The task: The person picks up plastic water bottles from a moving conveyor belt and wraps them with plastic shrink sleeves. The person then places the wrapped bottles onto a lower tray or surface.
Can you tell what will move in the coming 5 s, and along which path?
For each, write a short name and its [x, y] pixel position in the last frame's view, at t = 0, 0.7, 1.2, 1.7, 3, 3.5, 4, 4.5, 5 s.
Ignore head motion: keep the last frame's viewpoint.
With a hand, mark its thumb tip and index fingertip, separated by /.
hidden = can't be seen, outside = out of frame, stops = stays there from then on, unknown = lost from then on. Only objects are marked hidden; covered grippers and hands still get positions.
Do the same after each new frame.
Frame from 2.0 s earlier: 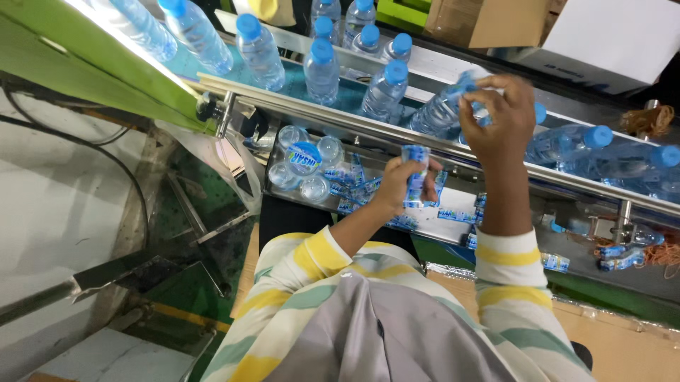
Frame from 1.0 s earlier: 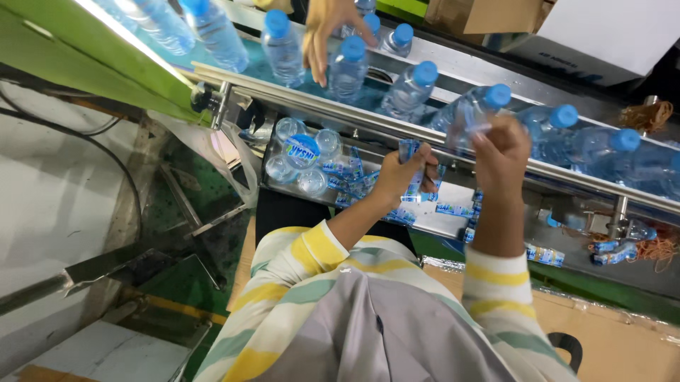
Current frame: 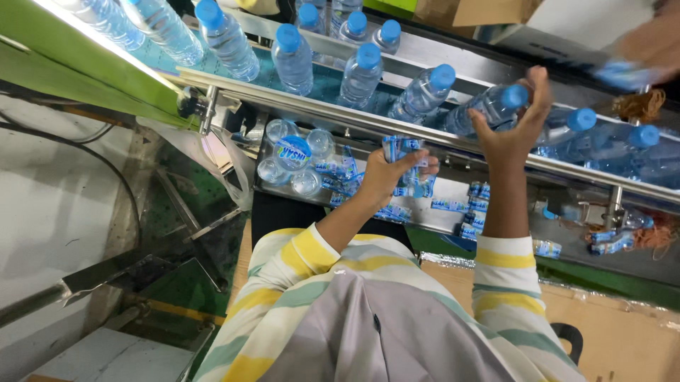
bundle of blue shrink sleeves: [406, 162] [401, 162] [408, 164] [409, 174] [413, 172] [422, 170] [430, 174] [433, 176] [414, 167]
blue shrink sleeve: hidden [424, 166] [423, 170] [447, 157] hidden hidden hidden hidden hidden
blue shrink sleeve: hidden hidden hidden hidden hidden hidden hidden [465, 169] [495, 106]
left hand: [424, 154]/[427, 154] [427, 149]/[412, 162] [423, 154]/[410, 173] [436, 153]/[426, 176] [422, 173]/[437, 164] [441, 165]/[448, 158] [448, 169]/[456, 163] [460, 163]/[452, 172] [428, 157]/[439, 149]
right hand: [470, 110]/[543, 75] [425, 151]/[436, 132] [418, 172]/[428, 169] [470, 154]/[461, 155] [500, 105]/[525, 97] [558, 112]/[650, 100] [542, 127]/[651, 126] [478, 165]/[484, 168] [475, 108]/[534, 72]

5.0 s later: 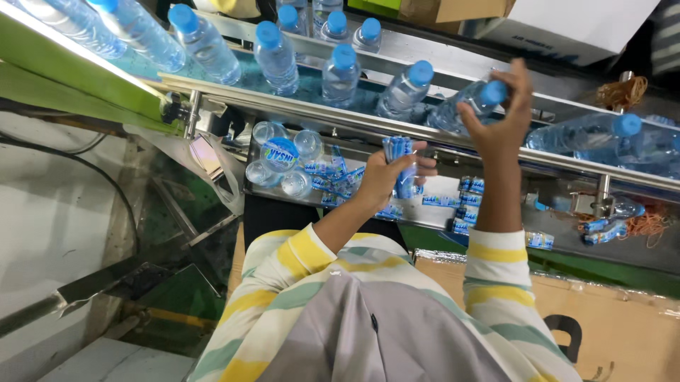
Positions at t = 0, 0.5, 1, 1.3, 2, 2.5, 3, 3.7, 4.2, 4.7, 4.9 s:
bundle of blue shrink sleeves: [402, 164] [407, 165] [405, 173] [412, 164] [415, 176] [419, 169] [411, 174] [424, 173] [408, 171] [412, 178] [411, 179]
blue shrink sleeve: hidden hidden hidden hidden hidden hidden hidden hidden [513, 129] [576, 130] [676, 122]
left hand: [415, 154]/[425, 146] [426, 151]/[422, 156] [415, 166]/[429, 168] [430, 156]/[436, 154] [423, 175]/[441, 174] [442, 162]/[425, 172] [427, 150]/[435, 173] [444, 167]/[445, 167] [427, 150]/[428, 172] [433, 158]/[436, 178] [433, 158]/[434, 178]
right hand: [459, 103]/[514, 65] [479, 143]/[517, 125] [517, 96]/[527, 90] [492, 121]/[589, 97] [533, 102]/[548, 101] [511, 157]/[546, 146] [512, 106]/[515, 104] [508, 127]/[598, 104] [526, 131]/[537, 132] [591, 129]/[588, 136] [664, 139]/[657, 141]

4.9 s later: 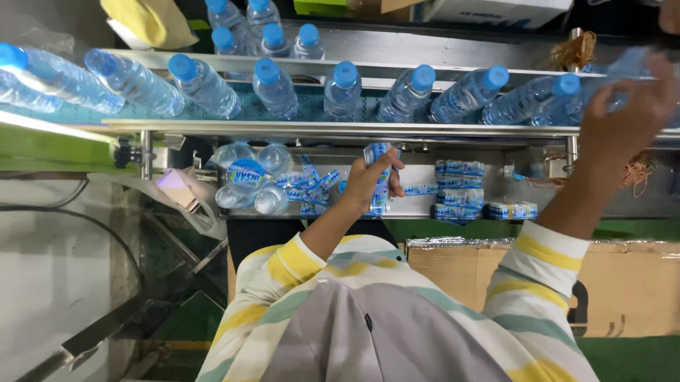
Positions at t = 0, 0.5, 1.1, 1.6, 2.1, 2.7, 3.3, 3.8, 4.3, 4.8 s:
bundle of blue shrink sleeves: [377, 175] [386, 176] [398, 166] [391, 175] [392, 176] [403, 169] [404, 175] [405, 168] [390, 164] [388, 163]
blue shrink sleeve: [627, 69] [603, 89] hidden hidden hidden hidden hidden hidden hidden hidden
blue shrink sleeve: hidden hidden [421, 166] [523, 76] [565, 66] hidden hidden hidden hidden hidden
blue shrink sleeve: hidden hidden hidden hidden hidden hidden hidden hidden [422, 158] [465, 88]
left hand: [394, 151]/[400, 170] [398, 157]/[408, 172] [416, 163]/[409, 163] [411, 155]/[414, 174] [400, 175]/[414, 174] [426, 159]/[416, 166] [420, 159]/[428, 175] [427, 161]/[405, 172] [415, 147]/[410, 167] [404, 159]/[415, 143]
right hand: [619, 88]/[612, 91] [580, 89]/[614, 73] [416, 177]/[429, 165] [521, 92]/[519, 95] [558, 63]/[576, 67] [556, 90]/[664, 87] [543, 97]/[549, 95] [529, 96]/[627, 51] [435, 153]/[442, 151] [445, 100]/[486, 50]

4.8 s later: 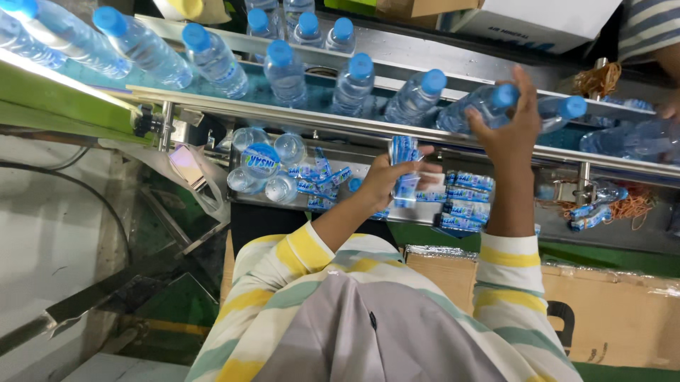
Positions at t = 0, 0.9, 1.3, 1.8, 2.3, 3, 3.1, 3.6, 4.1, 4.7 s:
bundle of blue shrink sleeves: [404, 168] [383, 167] [387, 163] [394, 171] [396, 166] [390, 170] [391, 171] [399, 169] [393, 173] [401, 163]
blue shrink sleeve: hidden hidden [408, 162] [440, 148] [505, 108] hidden hidden hidden hidden hidden
blue shrink sleeve: hidden hidden hidden hidden hidden [460, 120] [468, 89] hidden hidden hidden
left hand: [421, 166]/[433, 151] [393, 163]/[406, 152] [406, 155]/[400, 158] [419, 157]/[417, 175] [414, 162]/[420, 157] [407, 147]/[412, 165] [406, 149]/[412, 165] [425, 159]/[419, 159] [408, 150]/[414, 168] [418, 161]/[424, 159]
right hand: [469, 113]/[518, 69] [423, 93]/[448, 69] [406, 169]/[418, 162] [440, 136]/[439, 138] [485, 113]/[546, 74] [471, 121]/[475, 127] [467, 97]/[471, 98] [467, 115]/[541, 80] [499, 133]/[502, 138] [489, 115]/[582, 94]

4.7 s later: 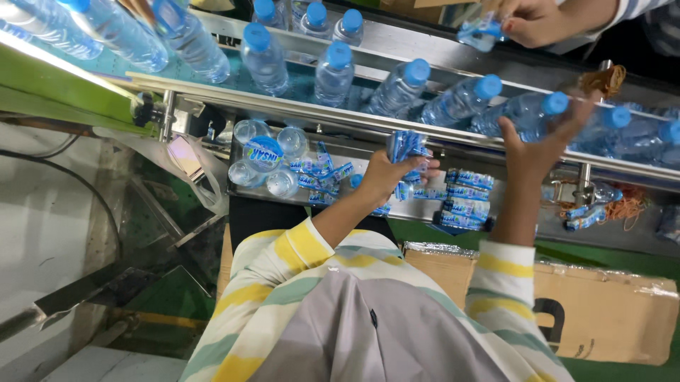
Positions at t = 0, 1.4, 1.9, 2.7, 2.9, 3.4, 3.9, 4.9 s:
bundle of blue shrink sleeves: [407, 159] [378, 160] [387, 166] [384, 161] [382, 161] [376, 165] [379, 173] [426, 165]
blue shrink sleeve: hidden hidden hidden hidden [402, 171] [437, 156] [521, 103] hidden
left hand: [425, 159]/[430, 157] [404, 150]/[403, 157] [414, 156]/[411, 170] [404, 158]/[403, 159] [408, 151]/[397, 169] [390, 148]/[398, 167] [397, 158]/[404, 172] [450, 160]/[443, 176]
right hand: [497, 114]/[594, 97] [451, 100]/[518, 63] [448, 145]/[454, 159] [488, 121]/[570, 118] [397, 168]/[405, 167] [489, 140]/[483, 131] [525, 97]/[532, 96] [604, 115]/[597, 105]

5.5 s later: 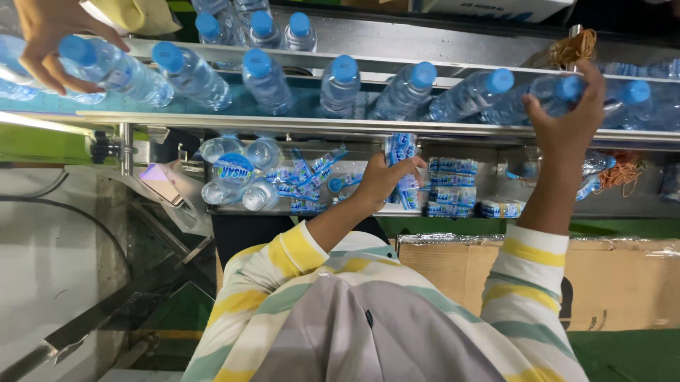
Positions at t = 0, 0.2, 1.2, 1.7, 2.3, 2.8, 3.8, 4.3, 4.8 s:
bundle of blue shrink sleeves: [404, 166] [407, 159] [413, 160] [419, 156] [424, 160] [441, 146] [419, 154] [410, 162] [412, 155]
blue shrink sleeve: hidden hidden [428, 173] [429, 173] [571, 88] hidden hidden hidden hidden
blue shrink sleeve: hidden hidden hidden hidden hidden hidden [454, 154] [491, 81] hidden
left hand: [416, 161]/[422, 174] [422, 158]/[430, 151] [437, 162]/[431, 144] [423, 152]/[431, 134] [440, 161]/[446, 149] [471, 149]/[452, 164] [436, 146]/[426, 158] [423, 161]/[435, 157] [437, 149]/[426, 157]
right hand: [526, 96]/[578, 70] [522, 90]/[632, 79] [440, 168]/[442, 158] [434, 170]/[433, 162] [554, 85]/[583, 72] [467, 157]/[471, 161] [468, 148]/[472, 151] [481, 76]/[494, 62] [433, 160]/[442, 160]

